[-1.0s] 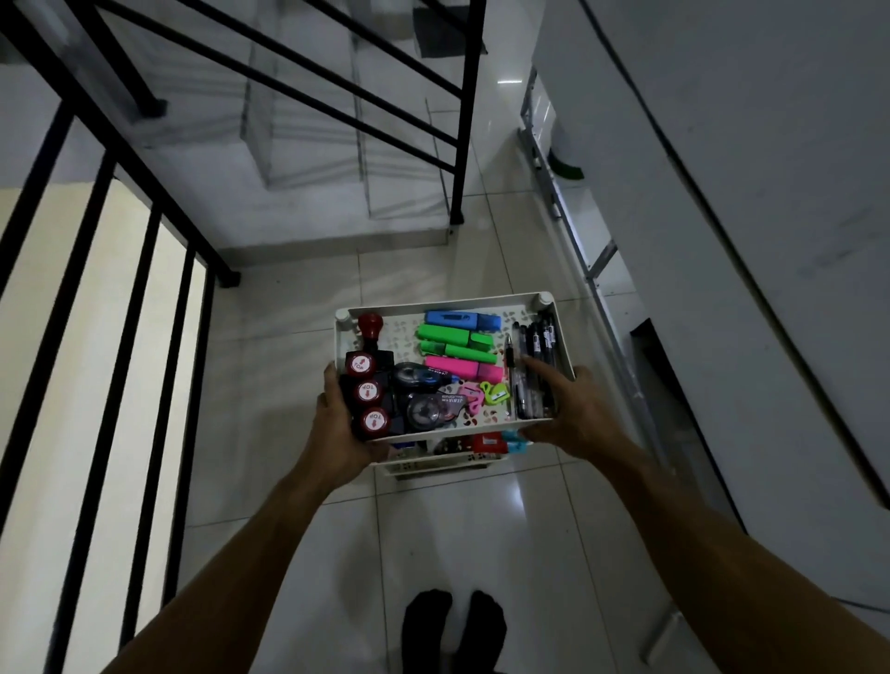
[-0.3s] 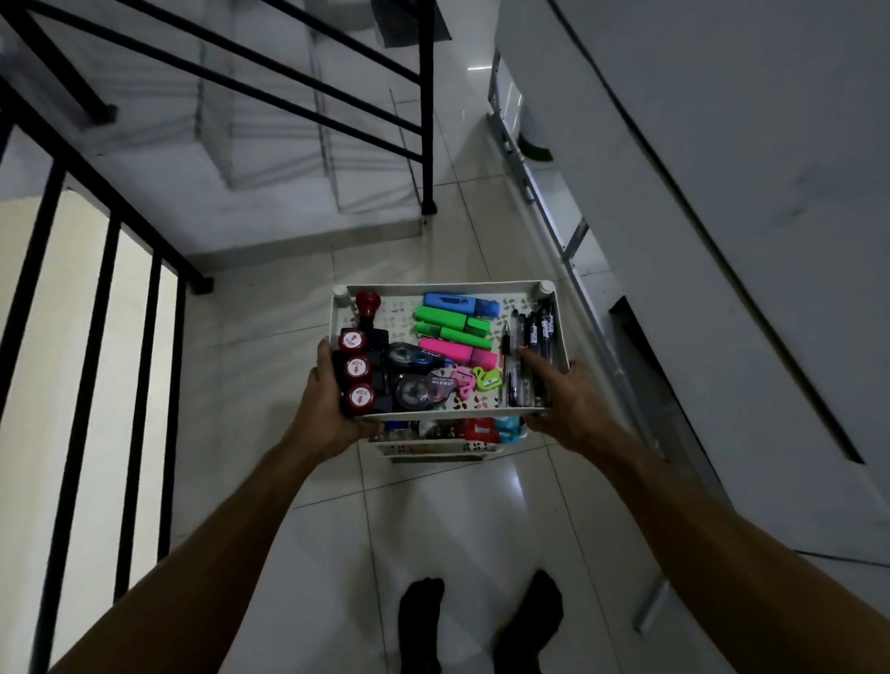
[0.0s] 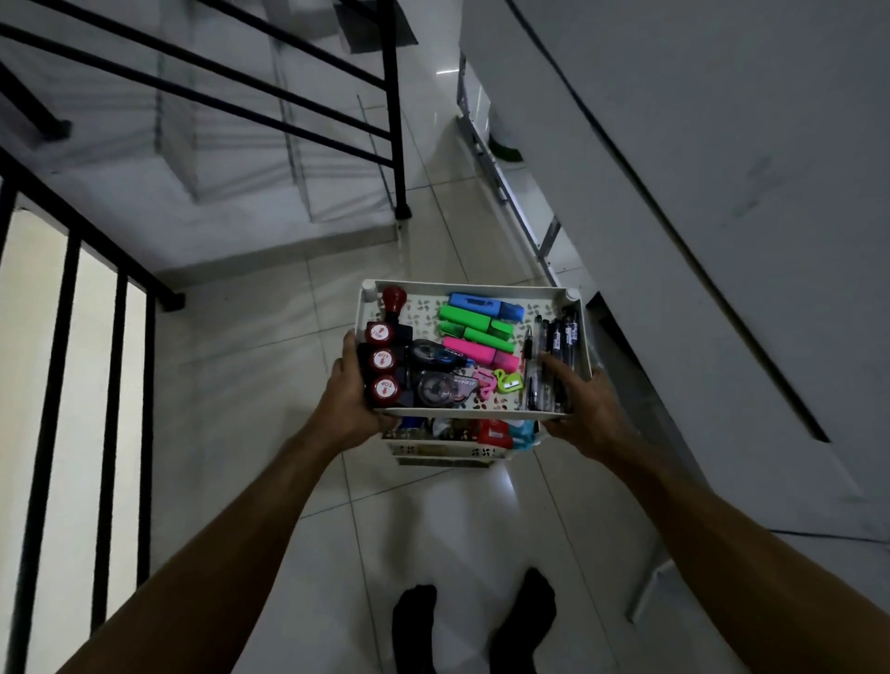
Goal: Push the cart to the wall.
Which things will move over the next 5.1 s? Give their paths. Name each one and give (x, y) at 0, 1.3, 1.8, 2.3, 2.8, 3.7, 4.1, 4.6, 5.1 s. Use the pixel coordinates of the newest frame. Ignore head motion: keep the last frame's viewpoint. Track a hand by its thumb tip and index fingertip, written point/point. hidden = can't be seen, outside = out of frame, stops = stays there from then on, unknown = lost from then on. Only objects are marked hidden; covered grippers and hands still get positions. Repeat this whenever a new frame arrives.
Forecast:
white tiered stationery cart: (470, 361) (664, 365) (757, 396) (829, 416) (839, 414) (824, 412) (862, 402) (854, 408) (853, 408)
red-handled rubber stamp: (394, 304) (394, 304) (394, 304) (394, 304) (394, 304) (394, 304) (794, 328) (783, 319) (773, 328)
left hand: (413, 423)/(367, 328) (584, 385)/(570, 298) (688, 392)/(691, 309) (744, 376)/(799, 321) (770, 364)/(821, 312) (712, 372)/(760, 301) (759, 369)/(820, 291) (742, 365)/(804, 303) (742, 365)/(801, 304)
right hand: (542, 434)/(543, 353) (721, 456)/(748, 391) (792, 498)/(837, 433) (826, 522)/outside (829, 523)/outside (829, 493)/outside (831, 332)/(842, 310) (803, 328)/(838, 289) (791, 332)/(808, 320)

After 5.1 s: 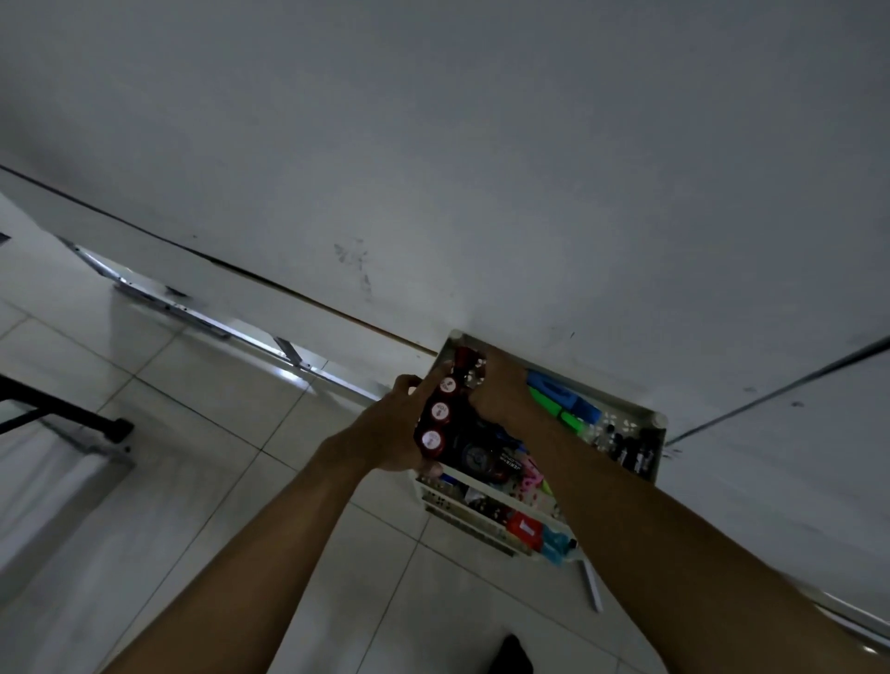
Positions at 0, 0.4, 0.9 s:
right hand: (460, 394)/(467, 364) (466, 383)/(465, 345) (470, 390)/(467, 364)

